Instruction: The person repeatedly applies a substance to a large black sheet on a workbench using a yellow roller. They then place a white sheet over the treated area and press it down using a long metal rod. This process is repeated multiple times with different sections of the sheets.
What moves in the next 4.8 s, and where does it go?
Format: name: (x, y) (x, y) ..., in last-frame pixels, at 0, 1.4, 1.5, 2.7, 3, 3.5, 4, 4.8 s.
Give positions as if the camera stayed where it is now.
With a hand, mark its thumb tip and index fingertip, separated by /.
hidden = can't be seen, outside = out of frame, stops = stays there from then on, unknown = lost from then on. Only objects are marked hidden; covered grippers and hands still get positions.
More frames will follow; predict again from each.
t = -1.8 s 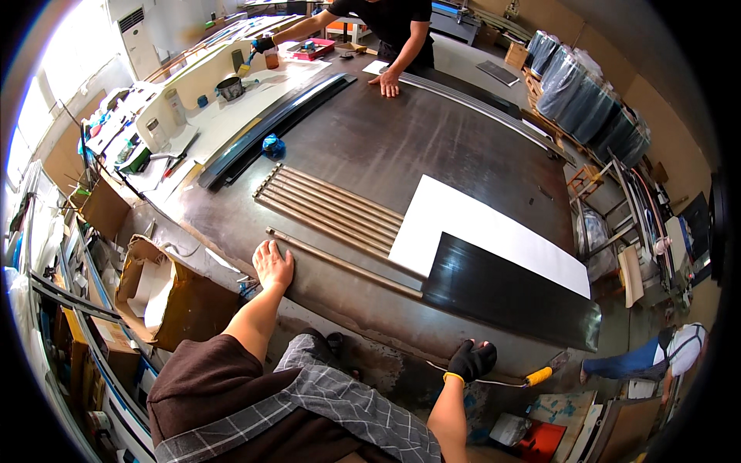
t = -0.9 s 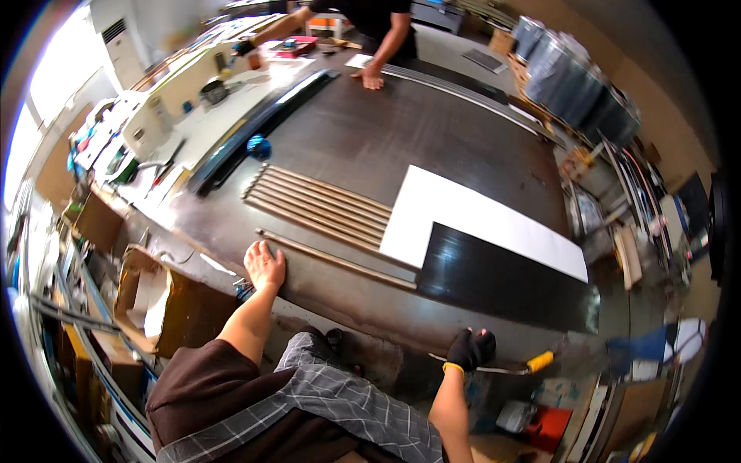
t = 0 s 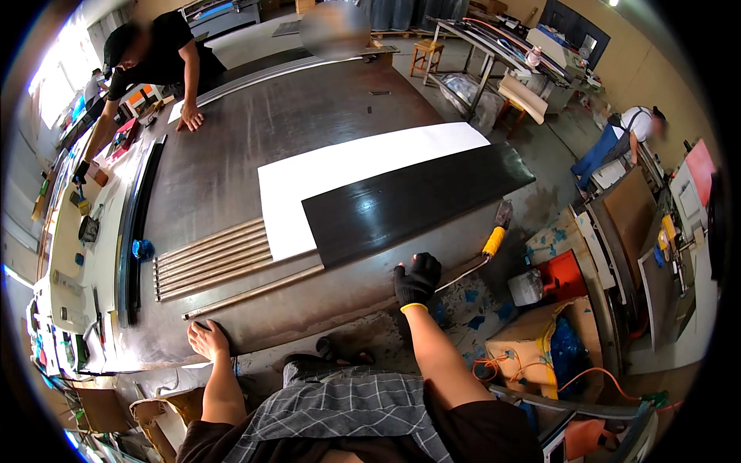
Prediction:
left hand: (207, 321)/(193, 323) (214, 321)/(197, 323) (214, 321)/(197, 324) (203, 320)/(188, 321) (202, 315)/(187, 317) (223, 330)/(220, 328) (260, 328)/(249, 329) (255, 322)/(245, 328)
right hand: (405, 265)/(418, 260) (408, 265)/(419, 259) (408, 265)/(419, 259) (400, 266)/(413, 260) (398, 270)/(413, 258) (401, 384)/(410, 380) (343, 309)/(348, 315) (320, 308)/(325, 318)

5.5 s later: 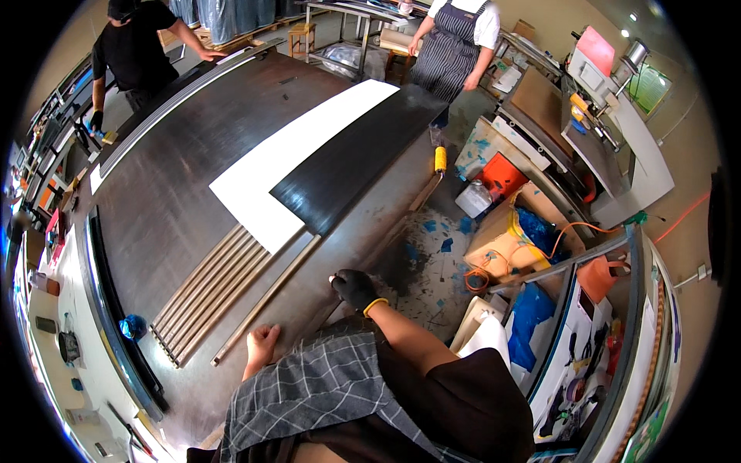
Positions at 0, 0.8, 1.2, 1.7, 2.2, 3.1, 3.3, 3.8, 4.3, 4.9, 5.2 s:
white backing sheet: hidden hidden hidden hidden hidden hidden hidden hidden hidden (324, 169) (337, 150)
left hand: (278, 327)/(271, 340) (279, 328)/(274, 340) (281, 326)/(276, 339) (280, 326)/(276, 339) (281, 326)/(276, 339) (281, 326)/(276, 338) (280, 326)/(275, 339) (281, 327)/(278, 338) (205, 361)/(211, 365) (247, 302)/(245, 303) (289, 245)/(282, 246)
right hand: (331, 278)/(338, 285) (333, 278)/(341, 284) (334, 277)/(342, 284) (334, 277)/(342, 285) (334, 277)/(341, 285) (335, 277)/(341, 284) (334, 277)/(341, 284) (334, 276)/(342, 283) (315, 289)/(323, 291) (267, 278)/(260, 240) (322, 212)/(323, 180)

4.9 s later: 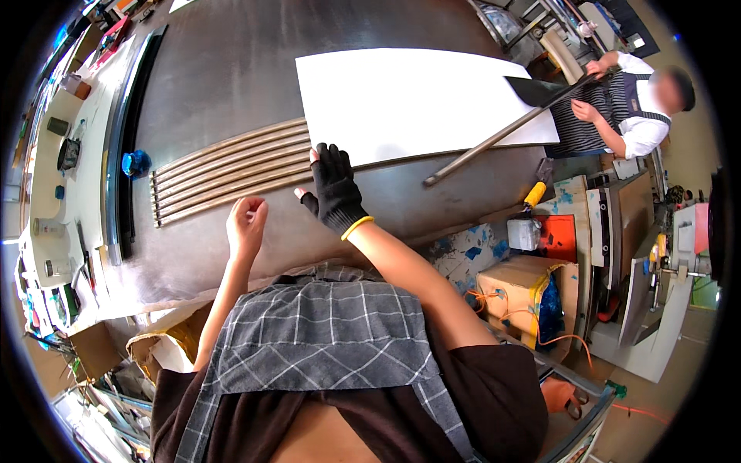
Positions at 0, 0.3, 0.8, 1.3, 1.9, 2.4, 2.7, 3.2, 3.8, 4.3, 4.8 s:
white backing sheet: (434, 125) (460, 116) (486, 124) (459, 119) (443, 132) (424, 135) (393, 146) (374, 151) stops
long metal rod: (284, 182) (284, 182) (311, 198) (287, 211) (276, 230) (303, 213) (293, 217) (282, 218) stops
left hand: (264, 204)/(262, 202) (344, 172)/(336, 168) (317, 175)/(282, 180) (305, 186)/(276, 193) (299, 223)/(274, 213) (291, 221)/(275, 211) (270, 231)/(256, 221) (257, 233)/(242, 225) stops
right hand: (300, 193)/(318, 151) (399, 161)/(421, 130) (526, 135)/(542, 129) (554, 137)/(548, 142) (520, 143)/(532, 129) (314, 230)/(319, 184) (313, 211)/(315, 202) (285, 212)/(290, 208) stops

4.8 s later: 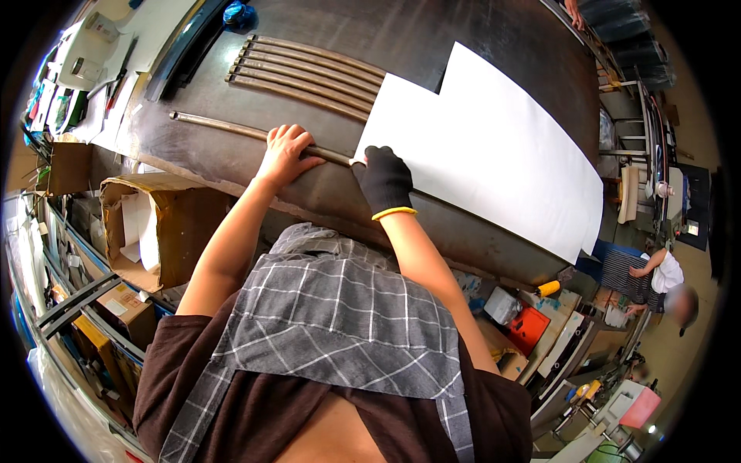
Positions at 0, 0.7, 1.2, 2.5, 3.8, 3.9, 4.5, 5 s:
yellow-handled heating iron: (552, 285) (552, 285) (552, 285) (553, 282) (463, 275) (466, 269) (384, 213) (543, 271)
white backing sheet: (489, 176) (489, 174) (541, 214) (571, 169) hidden hidden hidden hidden
long black sheet: hidden hidden (423, 153) (423, 153) (469, 183) (460, 182) (460, 173) (444, 174)
long metal rod: (337, 159) (336, 157) (343, 159) hidden (324, 167) (309, 164) (281, 152) (262, 155)
left hand: (319, 161)/(310, 144) (319, 160)/(310, 143) (319, 165)/(314, 141) (537, 186)/(535, 170) (273, 160)/(265, 145) (257, 156)/(250, 143) (232, 148)/(229, 136) (217, 148)/(214, 135)
right hand: (365, 161)/(370, 160) (359, 157)/(364, 162) (562, 270)/(568, 273) (544, 251)/(543, 247) (439, 283)/(445, 286) (445, 278)/(451, 282) (369, 236)/(391, 223) (535, 280)/(530, 280)

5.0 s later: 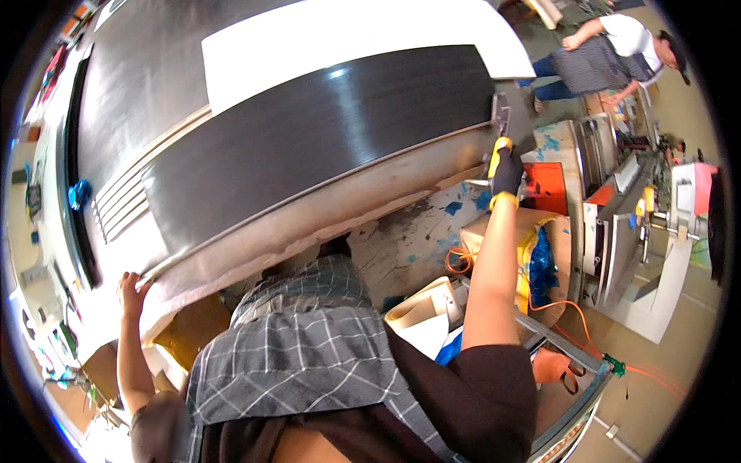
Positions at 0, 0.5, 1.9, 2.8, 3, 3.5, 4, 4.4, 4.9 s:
yellow-handled heating iron: (500, 134) (229, 238) (459, 150) (473, 150) (223, 258) (503, 138) (520, 136) stops
long black sheet: (330, 130) (329, 128) (321, 133) (331, 131) (333, 128) (333, 132) (349, 125) (303, 141) (298, 136)
long metal rod: (179, 256) (175, 251) (177, 260) (179, 261) (177, 253) (164, 265) (157, 283) (183, 263) (201, 250)
left hand: (147, 282)/(138, 276) (152, 279)/(141, 274) (156, 287)/(140, 281) (155, 288)/(138, 281) (157, 281)/(141, 270) (152, 289)/(136, 277) (146, 296)/(134, 287) (160, 287)/(145, 282) (175, 275)/(159, 274)
right hand: (498, 151)/(495, 154) (256, 265)/(256, 239) (462, 166)/(456, 163) (482, 166)/(480, 162) (244, 278)/(245, 255) (493, 147)/(493, 153) (487, 107)/(506, 104) (271, 201)/(289, 161) (198, 269)/(203, 231)

